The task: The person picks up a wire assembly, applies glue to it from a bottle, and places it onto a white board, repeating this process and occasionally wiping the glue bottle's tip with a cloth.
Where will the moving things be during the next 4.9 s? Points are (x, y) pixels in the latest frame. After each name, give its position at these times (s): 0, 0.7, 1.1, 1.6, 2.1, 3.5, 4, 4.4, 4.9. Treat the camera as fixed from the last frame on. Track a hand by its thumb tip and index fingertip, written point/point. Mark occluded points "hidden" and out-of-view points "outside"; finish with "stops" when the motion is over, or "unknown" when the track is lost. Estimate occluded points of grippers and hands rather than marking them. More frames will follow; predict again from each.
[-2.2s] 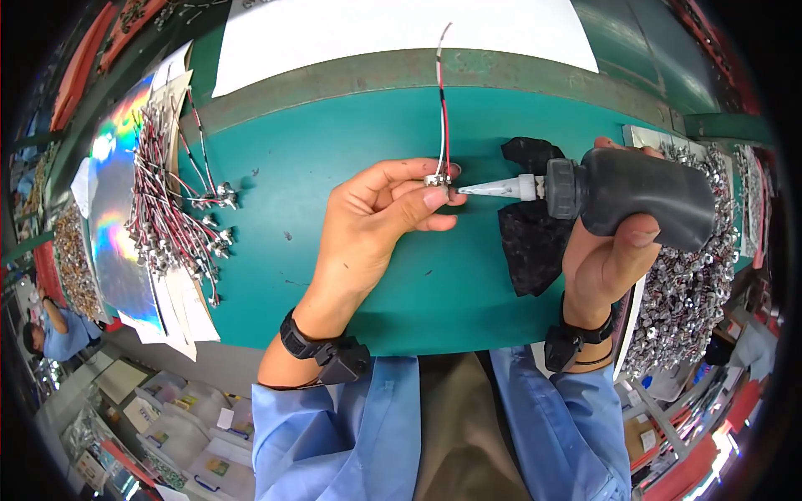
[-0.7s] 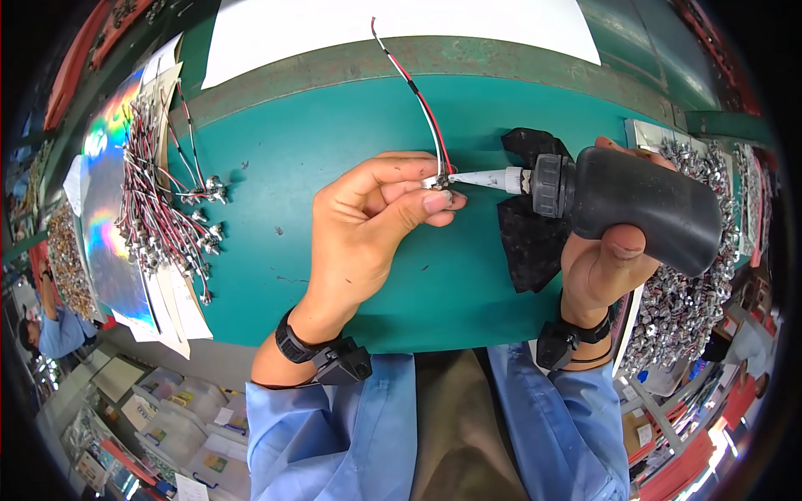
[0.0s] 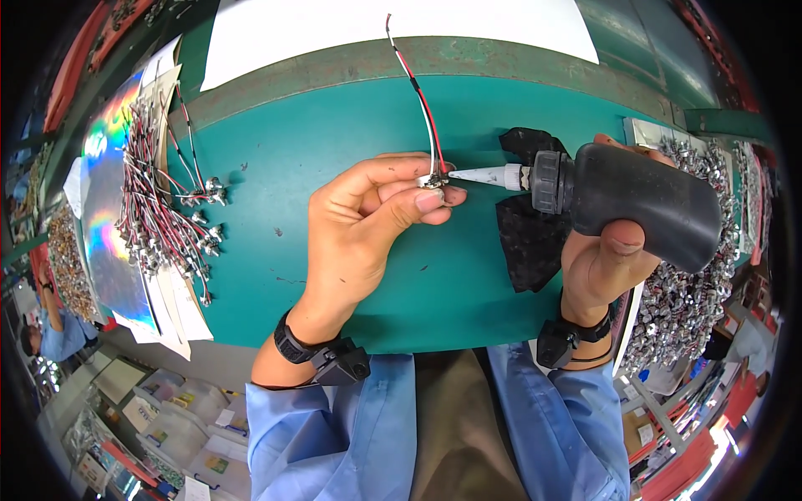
dark glue bottle with nozzle: (620, 198) (615, 208) (599, 212) (606, 203) (670, 184) (705, 178) (750, 180) (752, 162) (748, 160)
red-white wire assembly with metal head: (431, 128) (396, 140) (402, 139) (401, 132) (389, 129) (428, 110) hidden outside outside
left hand: (427, 192)/(430, 166) (410, 204)/(411, 179) (414, 207)/(417, 178) (410, 203)/(413, 174) (406, 208)/(406, 180) (414, 201)/(415, 169) unknown
right hand: (625, 243)/(648, 143) (643, 269)/(653, 154) (612, 269)/(638, 148) (619, 255)/(643, 145) (709, 227)/(693, 149) (739, 210)/(723, 157) unknown

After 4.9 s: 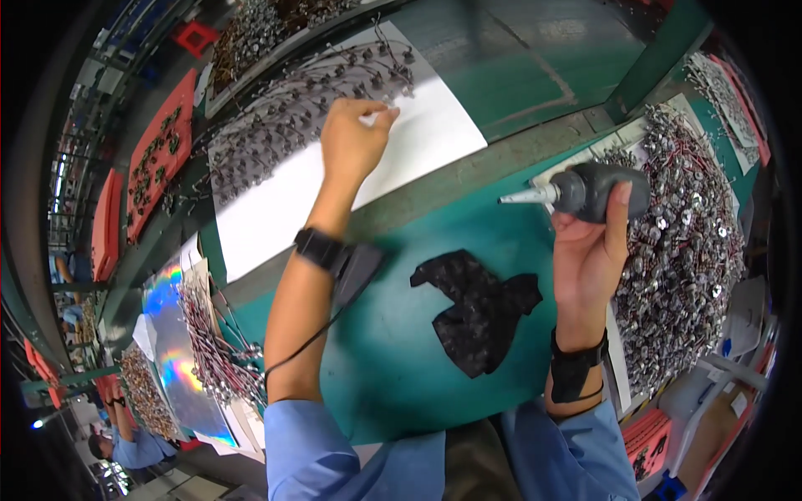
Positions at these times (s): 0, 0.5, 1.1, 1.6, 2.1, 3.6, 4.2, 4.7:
dark glue bottle with nozzle: (593, 192) (489, 283) (381, 325) (389, 330) (419, 318) (410, 397) (416, 383) (418, 381)
black cloth: (477, 309) (471, 327) (420, 322) (423, 321) (430, 323) (438, 326) stops
red-white wire assembly with metal head: hidden hidden hidden hidden hidden (194, 406) (170, 429) (220, 401)
left hand: (392, 116)/(382, 113) (399, 357)/(391, 349) (325, 371)/(325, 369) (336, 371)/(325, 368) (338, 375)/(326, 375) (225, 418)/(218, 411) (181, 438)/(177, 428) (238, 420)/(237, 404)
right hand: (628, 193)/(601, 169) (524, 261)/(491, 263) (379, 330)/(378, 308) (379, 340)/(393, 309) (426, 327)/(427, 293) (434, 406)/(401, 380) (439, 392)/(404, 363) (438, 390)/(406, 360)

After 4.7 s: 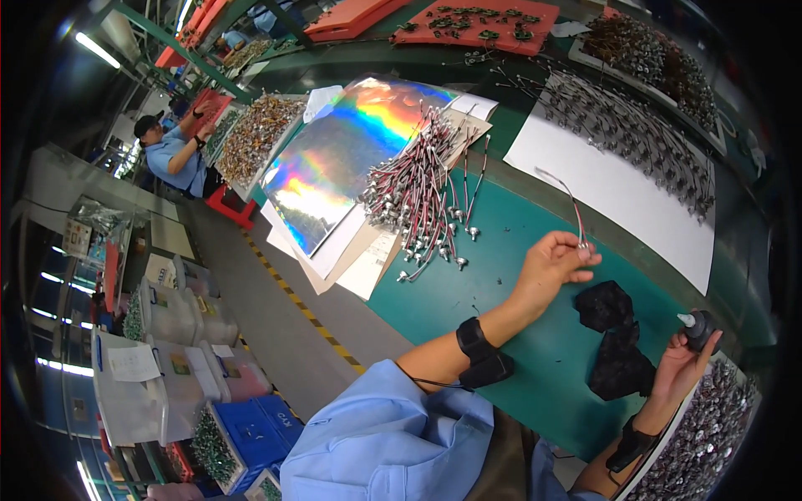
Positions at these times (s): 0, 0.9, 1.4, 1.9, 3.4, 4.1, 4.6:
dark glue bottle with nozzle: (700, 329) (694, 304) (688, 311) (696, 337) (669, 307) stops
red-white wire assembly with metal head: (578, 217) (576, 227) (596, 224) (601, 247) (614, 252) stops
left hand: (579, 244)/(581, 234) (585, 273)/(589, 255) (592, 272)/(599, 259) (600, 300)/(607, 288) (602, 284)/(607, 274) stops
right hand: (716, 334)/(704, 315) (713, 309)/(704, 288) (706, 317)/(699, 295) (716, 343)/(706, 321) (670, 318)/(685, 293) (658, 321)/(683, 297) (657, 320)/(682, 296)

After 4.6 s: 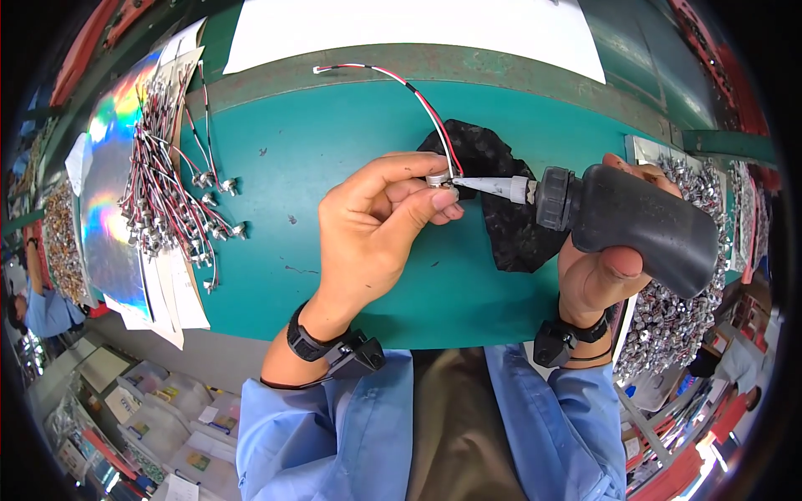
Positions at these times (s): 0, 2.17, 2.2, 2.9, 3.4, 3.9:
dark glue bottle with nozzle: (624, 215) (714, 158) (715, 162) (743, 171) (751, 183) (739, 206)
red-white wire assembly with metal head: (432, 116) (470, 34) outside outside outside hidden
left hand: (442, 194)/(440, 166) (451, 121)/(448, 81) (441, 93)/(434, 55) outside outside (321, 123)/(325, 119)
right hand: (621, 276)/(652, 161) (727, 173)/(711, 141) (729, 173)/(713, 144) (754, 181)/(740, 159) (760, 195)/(748, 172) (753, 215)/(745, 190)

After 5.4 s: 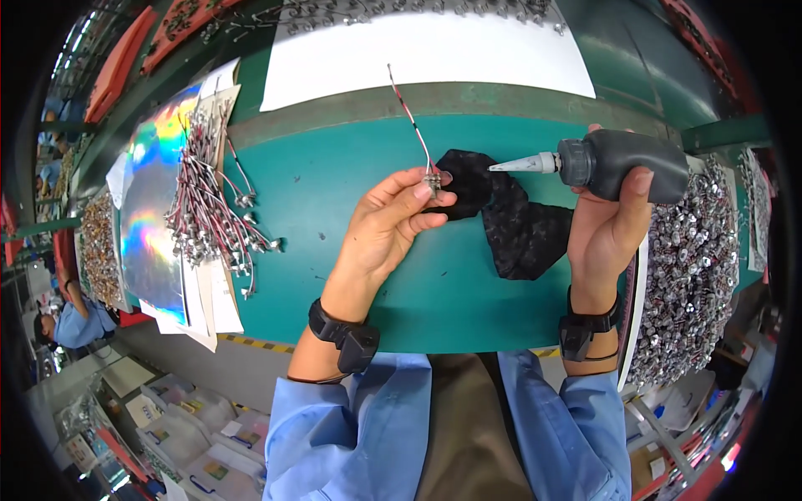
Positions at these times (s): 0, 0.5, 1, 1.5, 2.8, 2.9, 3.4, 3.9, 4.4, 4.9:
dark glue bottle with nozzle: (623, 165) (552, 190) (547, 188) hidden (554, 171) (573, 151) (641, 128) (631, 141) (597, 182) (597, 190)
red-white wire assembly with metal head: (422, 144) (417, 156) (418, 157) hidden (408, 155) (397, 152) (253, 36) (251, 47) stops
red-white wire assembly with metal head: (238, 169) (238, 169) (238, 169) (238, 169) (238, 169) (238, 169) (227, 182) (216, 194) (206, 205) (320, 162)
left hand: (423, 184)/(433, 171) (420, 203)/(425, 183) (422, 206)/(427, 188) unknown
right hand: (646, 178)/(622, 134) (551, 217)/(572, 143) (542, 217)/(567, 144) unknown

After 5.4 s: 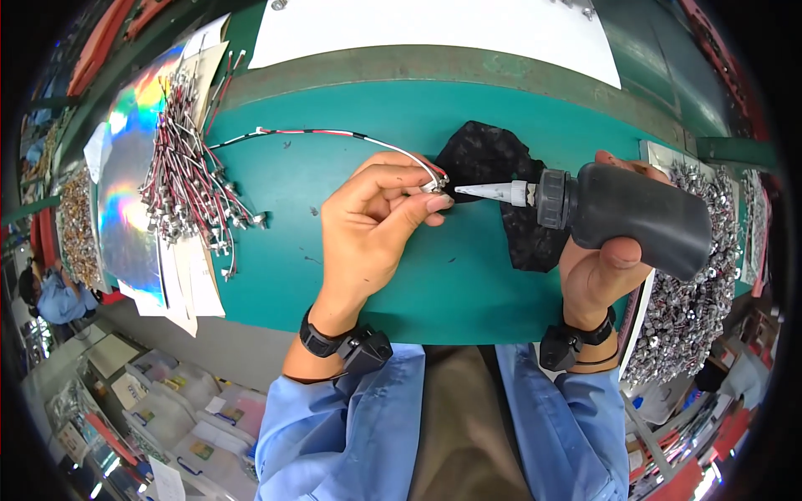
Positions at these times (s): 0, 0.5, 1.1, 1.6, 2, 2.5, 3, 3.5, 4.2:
dark glue bottle with nozzle: (620, 212) (584, 207) (588, 206) (589, 204) (587, 197) (684, 164) (704, 141) (700, 168) (710, 336)
red-white wire assembly with metal head: (382, 144) (384, 147) (385, 147) (383, 145) (381, 144) (92, 122) outside outside outside
right hand: (626, 261)/(643, 157) (583, 252)/(615, 150) (581, 253)/(614, 152) (584, 249)/(613, 149) (583, 237)/(611, 144) (706, 170)/(684, 136) (721, 145)/(702, 126) (724, 179)/(704, 147) (743, 349)/(726, 302)

